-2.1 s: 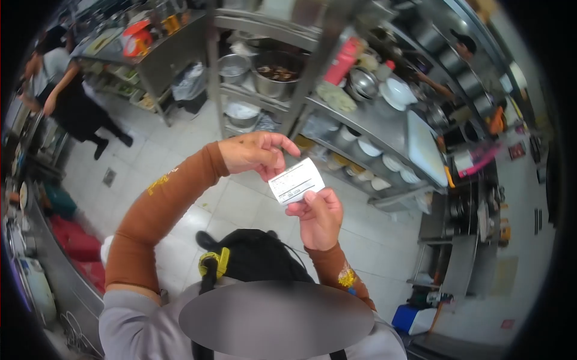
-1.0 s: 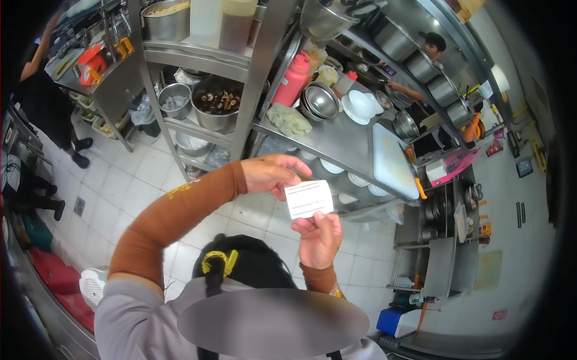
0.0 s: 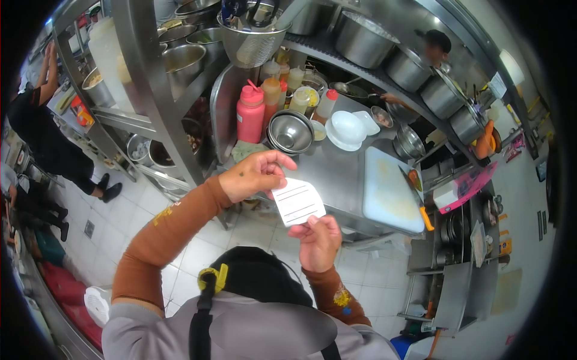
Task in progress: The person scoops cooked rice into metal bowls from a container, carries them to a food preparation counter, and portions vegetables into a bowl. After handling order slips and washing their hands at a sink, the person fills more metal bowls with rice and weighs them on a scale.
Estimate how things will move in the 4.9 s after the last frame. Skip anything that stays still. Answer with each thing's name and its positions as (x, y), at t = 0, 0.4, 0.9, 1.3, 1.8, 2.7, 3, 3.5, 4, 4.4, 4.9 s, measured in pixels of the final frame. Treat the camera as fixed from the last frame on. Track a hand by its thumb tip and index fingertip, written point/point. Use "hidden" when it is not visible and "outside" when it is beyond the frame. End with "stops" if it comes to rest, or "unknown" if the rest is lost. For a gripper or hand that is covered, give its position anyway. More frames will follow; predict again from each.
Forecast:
white paper order slip: (298, 202) (307, 195) (281, 216) (268, 206) (469, 56) hidden hidden hidden hidden hidden hidden
left hand: (285, 183)/(293, 169) (289, 185)/(290, 165) (265, 213)/(271, 213) (256, 206)/(257, 200) (230, 210)/(229, 194) (181, 301)/(178, 294) (164, 300)/(161, 296) (144, 332)/(145, 330) (89, 280)/(88, 279) (94, 281)/(94, 281) (48, 210)/(49, 209)
right hand: (314, 219)/(314, 221) (318, 202)/(317, 196) (295, 217)/(290, 213) (280, 209)/(275, 205) (462, 64)/(464, 63) (273, 147)/(268, 140) (172, 238)/(173, 236) (205, 242)/(207, 244) (136, 214)/(138, 213) (96, 204)/(99, 205) (90, 194)/(92, 195)

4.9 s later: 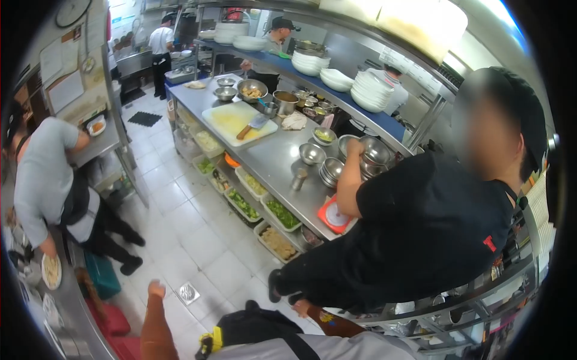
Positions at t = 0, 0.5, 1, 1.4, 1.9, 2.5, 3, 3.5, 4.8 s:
left hand: (163, 290)/(161, 285) (169, 252)/(170, 249) (158, 188)/(161, 186) (175, 174)/(178, 169) (155, 207)/(154, 210) (149, 149)/(149, 150) (130, 136)/(129, 138) (136, 104)/(137, 106) (169, 72)/(170, 71)
right hand: (291, 312)/(292, 313) (243, 230)/(245, 232) (215, 172)/(216, 174) (222, 164)/(223, 165) (182, 115)/(182, 116) (180, 102)/(179, 104) (190, 53)/(197, 50) (191, 50)/(193, 46) (170, 69)/(171, 71)

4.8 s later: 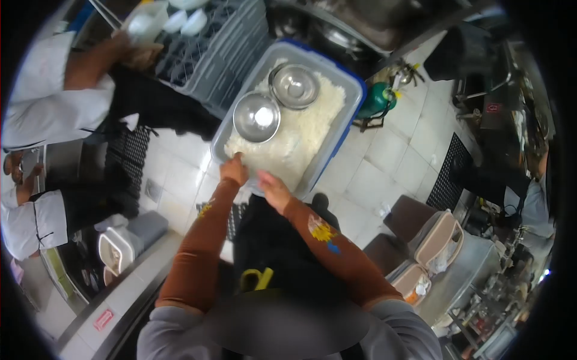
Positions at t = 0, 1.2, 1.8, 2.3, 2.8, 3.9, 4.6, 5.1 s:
metal bowl: (257, 117) (233, 108) (240, 115) (245, 121) (247, 138) (256, 142) (258, 136) (242, 135)
clear plastic bag: (283, 151) (267, 134) (242, 161) (286, 151) (298, 164) (311, 144) (256, 141) (274, 173)
left hand: (246, 170)/(241, 157) (222, 115)/(223, 115) (225, 116)/(224, 116) (230, 117)/(230, 118) (225, 141)/(230, 125) (235, 153)/(233, 125) (247, 149)/(239, 129) (225, 148)/(225, 127)
right hand: (261, 184)/(263, 172) (239, 116)/(246, 108) (240, 155)/(241, 151) (270, 148)/(272, 144) (289, 160)/(294, 159) (302, 126)/(300, 125) (242, 135)/(248, 126) (270, 158)/(275, 152)

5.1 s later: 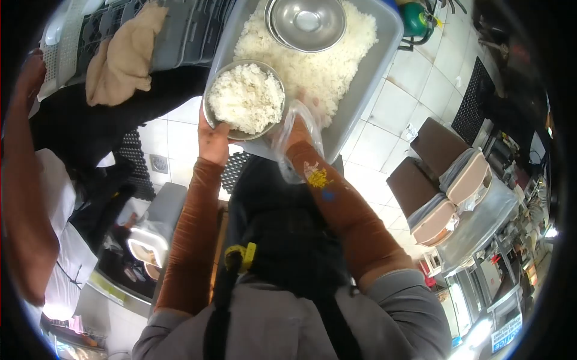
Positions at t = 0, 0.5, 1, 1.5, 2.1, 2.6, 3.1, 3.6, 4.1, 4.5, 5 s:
metal bowl: (245, 99) (238, 102) (272, 101) (247, 100) stops
metal bowl: hidden hidden hidden (288, 8) (304, 13) outside (211, 42) (206, 44) (204, 45) (212, 43) (206, 53)
small shallow metal bowl: (307, 19) (307, 19) (307, 19) (313, 23) (361, 63) (376, 35) (301, 5) stops
clear plastic bag: (298, 133) (325, 123) (341, 117) (358, 58) (397, 117) (404, 98) (365, 32) (334, 88) (376, 35) (340, 99) (310, 140)
left hand: (227, 124)/(218, 95) (223, 126)/(213, 94) (251, 119)/(245, 92) (217, 110)/(218, 89) outside outside (197, 66)/(201, 63) (198, 69)/(199, 64) (197, 68)/(198, 64) (199, 63)/(204, 60) (186, 79)/(187, 78)
right hand: (287, 111)/(292, 101) (316, 98)/(307, 96) (309, 96)/(309, 82) (341, 44)/(344, 32) (383, 100)/(385, 83) (387, 76)/(391, 60) (336, 20)/(343, 14) (307, 86)/(315, 75) (353, 28)/(353, 21) (309, 85)/(328, 70) (293, 127)/(300, 109)

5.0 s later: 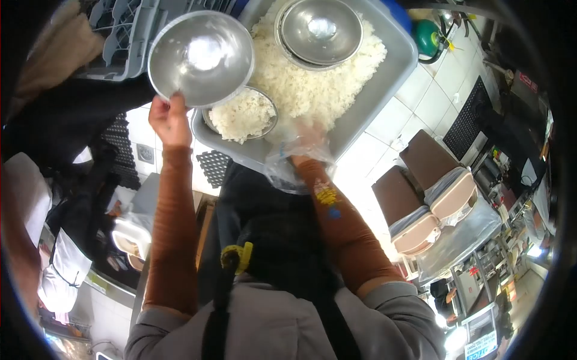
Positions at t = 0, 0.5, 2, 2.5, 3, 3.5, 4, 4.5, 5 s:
metal bowl: (201, 58) (293, 106) (235, 75) (266, 111) (237, 77) (215, 69) (229, 105) (249, 99) (232, 101)
clear plastic bag: (301, 155) (333, 152) (314, 165) (330, 172) (380, 80) (286, 167) (309, 160) (341, 162) (287, 161)
left hand: (177, 93)/(179, 91) (253, 130)/(254, 90) (194, 89)/(202, 82) (227, 127)/(227, 95) (201, 105)/(201, 86) (190, 95)/(189, 81) (193, 127)/(190, 105) (210, 127)/(212, 107) (200, 133)/(197, 112)
right hand: (285, 141)/(294, 122) (295, 141)/(313, 109) (317, 134)/(304, 140) (302, 157)/(303, 143) (359, 87)/(361, 79) (274, 147)/(297, 127) (303, 137)/(313, 131) (305, 155)/(314, 134) (274, 154)/(283, 144)

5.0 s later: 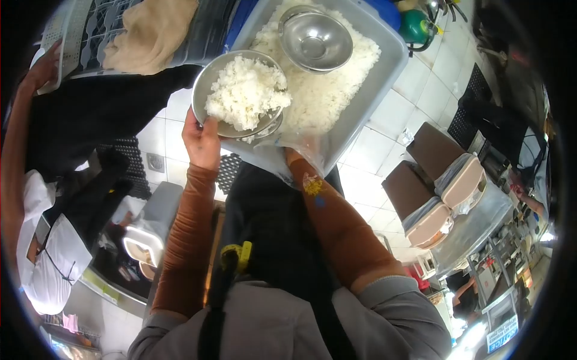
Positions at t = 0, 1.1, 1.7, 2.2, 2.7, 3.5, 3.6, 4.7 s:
metal bowl: (267, 130) (267, 130) (267, 130) (267, 130) (267, 130) (267, 130) (267, 130) (249, 92)
metal bowl: (240, 94) (253, 96) (233, 102) (258, 110) (217, 110) (162, 132) (165, 137) (172, 180)
clear plastic bag: (296, 151) (345, 122) (309, 142) (283, 135) (353, 118) (347, 115) (326, 123) (311, 132)
left hand: (212, 118)/(209, 100) (225, 115)/(224, 98) (209, 126)/(206, 107) (236, 129)/(234, 108) (192, 133)/(192, 111) (150, 162)/(146, 140) (152, 167)/(147, 143) (163, 208)/(157, 189)
right hand: (282, 145)/(291, 136) (359, 116)/(356, 98) (302, 124)/(308, 120) (253, 131)/(259, 109) (366, 99)/(381, 86) (354, 153)/(353, 149) (323, 158)/(326, 157) (300, 77)/(298, 74)

